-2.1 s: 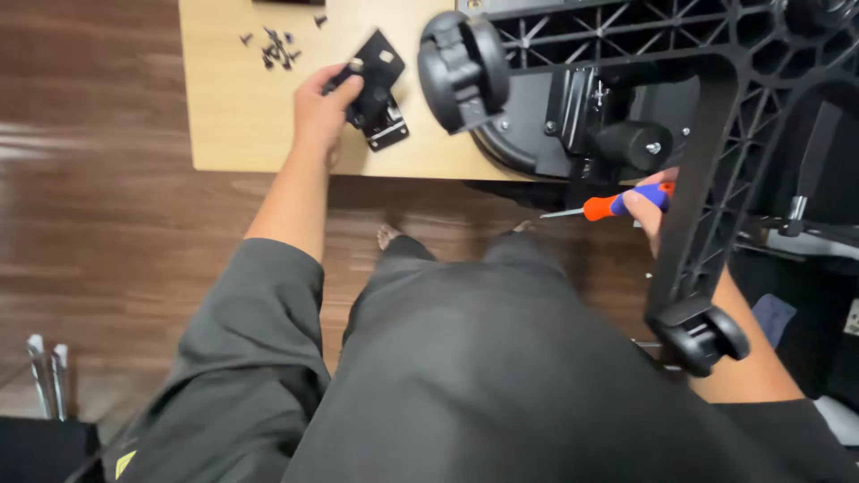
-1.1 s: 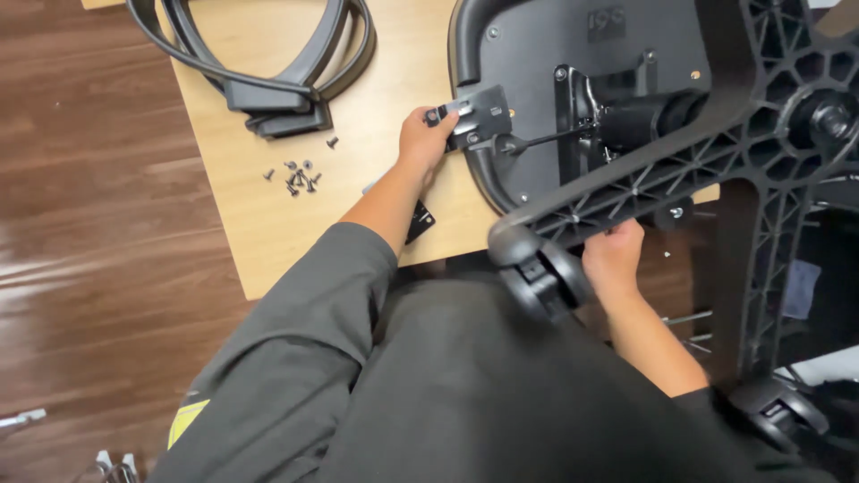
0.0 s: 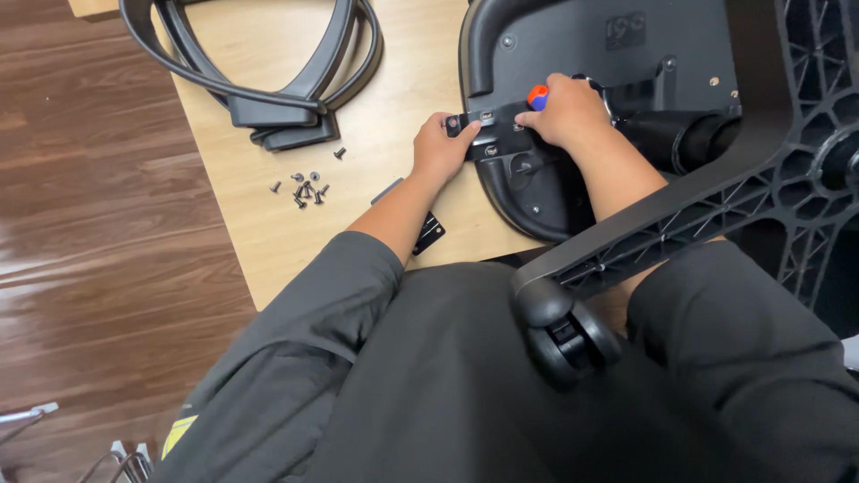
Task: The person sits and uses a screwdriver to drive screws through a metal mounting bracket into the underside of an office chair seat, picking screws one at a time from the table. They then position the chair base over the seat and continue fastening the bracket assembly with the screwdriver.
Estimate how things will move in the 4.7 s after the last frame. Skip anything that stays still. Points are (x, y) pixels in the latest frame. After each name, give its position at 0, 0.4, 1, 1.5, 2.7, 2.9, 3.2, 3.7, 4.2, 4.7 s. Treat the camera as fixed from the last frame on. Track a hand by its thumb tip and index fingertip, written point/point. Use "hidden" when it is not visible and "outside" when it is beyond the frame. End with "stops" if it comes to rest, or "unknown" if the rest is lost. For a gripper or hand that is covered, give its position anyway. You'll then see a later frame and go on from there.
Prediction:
black metal mounting bracket: (491, 131) (493, 132) (493, 133) (496, 134) (491, 136) (503, 135) (509, 141) stops
small black screw: hidden hidden hidden hidden (454, 124) (496, 120) (510, 123) (519, 129) (521, 126) hidden
left hand: (478, 126)/(456, 125) (478, 125)/(456, 125) (478, 126)/(456, 122) (286, 155)/(289, 165) (445, 137)/(449, 121) (494, 125)/(496, 113) (510, 131)/(504, 119) (520, 135)/(512, 129) stops

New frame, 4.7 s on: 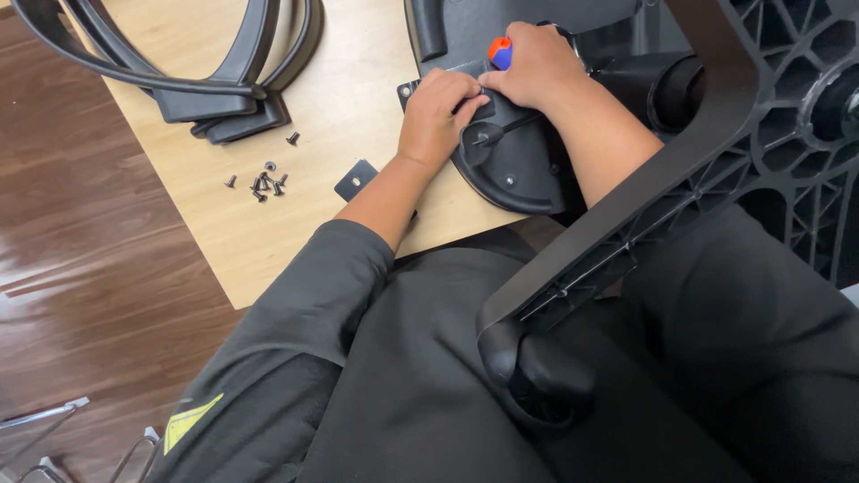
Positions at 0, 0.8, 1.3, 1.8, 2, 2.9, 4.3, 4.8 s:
orange and blue screwdriver: (501, 54) (498, 51) (518, 30) (587, 82) (554, 53) (502, 89) (512, 88) (500, 95)
black metal mounting bracket: (479, 99) (481, 99) (472, 94) (467, 89) (467, 90) (464, 92) (460, 84) (459, 83)
small black screw: hidden hidden (480, 88) (478, 85) (479, 85) (479, 84) (471, 96) (463, 101)
left hand: (484, 101)/(473, 93) (482, 100)/(477, 90) (485, 97)/(480, 77) (480, 96)/(476, 58) (480, 95)/(479, 51) (477, 96)/(476, 48) (437, 95)/(419, 75) (437, 96)/(417, 74)
right hand: (484, 84)/(514, 43) (484, 84)/(510, 45) (506, 40)/(520, 13) (585, 52)/(612, 37) (544, 36)/(574, 26) (500, 106)/(504, 63) (501, 83)/(532, 62) (498, 106)/(506, 67)

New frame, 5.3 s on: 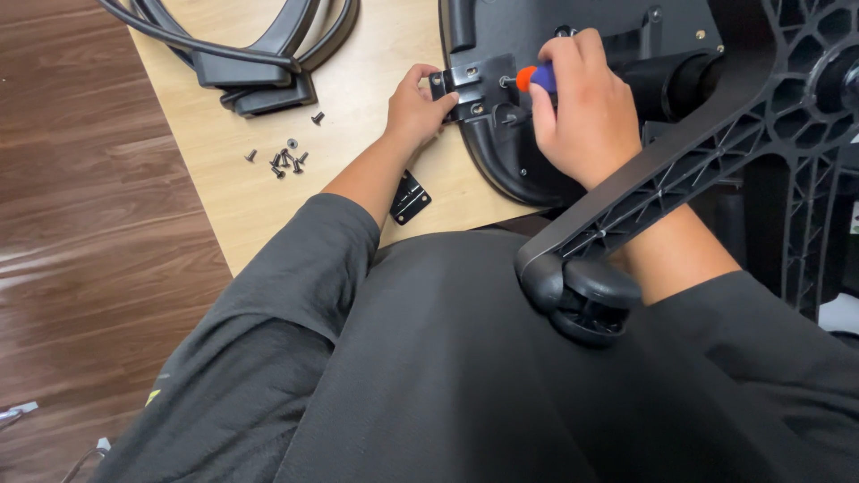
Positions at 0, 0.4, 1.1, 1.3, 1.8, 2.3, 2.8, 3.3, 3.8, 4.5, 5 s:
orange and blue screwdriver: (536, 79) (530, 79) (528, 79) (532, 76) (525, 74) (525, 74) (537, 69) (522, 74) (517, 74) (521, 73) (524, 69)
right hand: (539, 92)/(550, 64) (526, 92)/(541, 66) (526, 86)/(538, 53) (529, 63)/(560, 53) (521, 78)/(540, 45) (515, 77)/(540, 61) (520, 67)/(556, 44) (511, 81)/(533, 39) (512, 85)/(529, 58) (518, 81)/(529, 40) (510, 68)/(536, 54)

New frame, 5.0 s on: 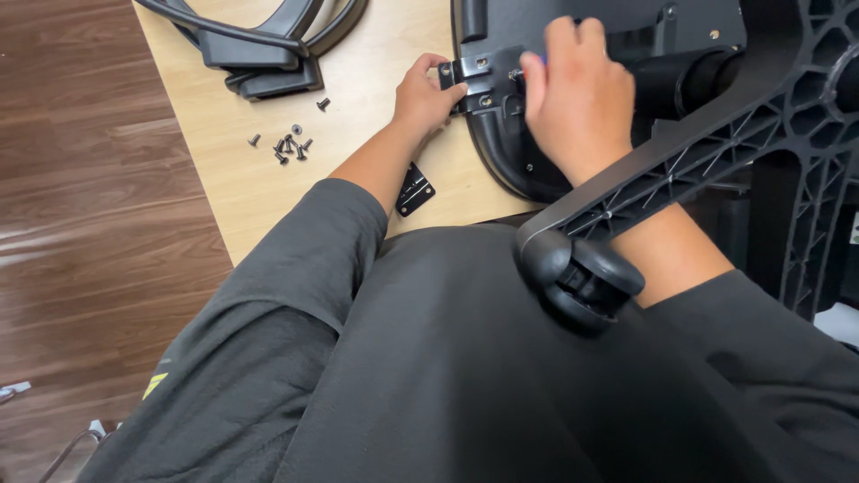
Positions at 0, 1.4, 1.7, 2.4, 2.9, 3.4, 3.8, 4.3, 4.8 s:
orange and blue screwdriver: (540, 64) (556, 66) (552, 75) (554, 73) (556, 69) (553, 70) (540, 74) (540, 65) (542, 60)
right hand: (525, 63)/(553, 49) (546, 57)/(586, 42) (538, 68)/(573, 60) (541, 77)/(579, 64) (550, 64)/(587, 56) (545, 79)/(578, 35) (535, 86)/(551, 44) (533, 72)/(552, 50) (530, 63)/(554, 38)

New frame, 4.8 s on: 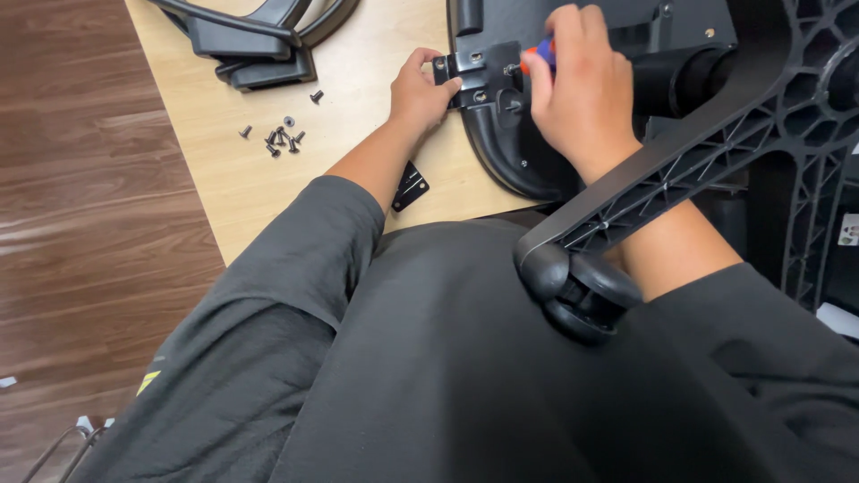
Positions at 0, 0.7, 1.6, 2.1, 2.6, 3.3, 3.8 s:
left hand: (456, 83)/(440, 63) (456, 84)/(439, 64) (456, 86)/(440, 63) (457, 87)/(441, 65) (472, 112)/(469, 51) stops

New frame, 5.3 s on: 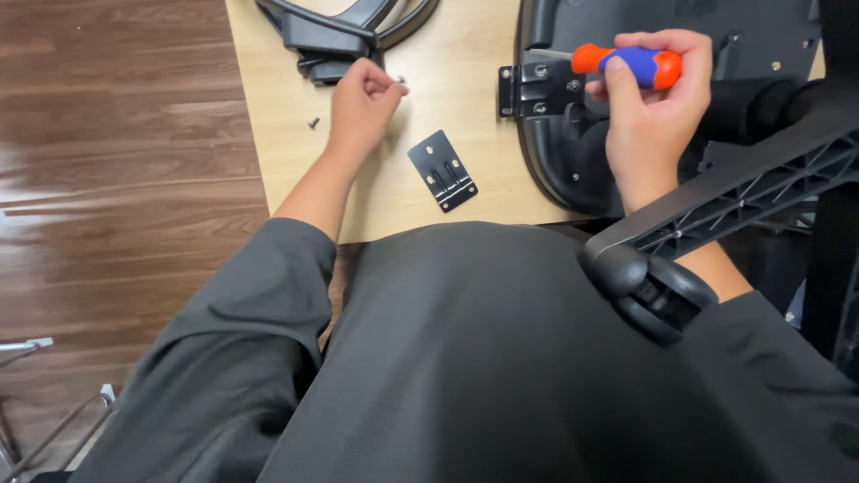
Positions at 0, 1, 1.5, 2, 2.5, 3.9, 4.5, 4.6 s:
orange and blue screwdriver: (617, 64) (652, 76) (634, 76) (611, 76) (603, 78) (591, 78) (584, 73) (582, 71)
small black screw: (400, 83) (524, 61) (527, 68) (527, 73) stops
left hand: (399, 86)/(388, 85) (524, 61)/(521, 52) (528, 77)/(523, 60) (526, 81)/(520, 64) stops
right hand: (614, 61)/(647, 49) (666, 69)/(692, 56) (638, 69)/(664, 55) (609, 75)/(636, 56) (598, 84)/(618, 66) (588, 90)/(604, 68) (581, 86)/(595, 63) (576, 82)/(594, 60)

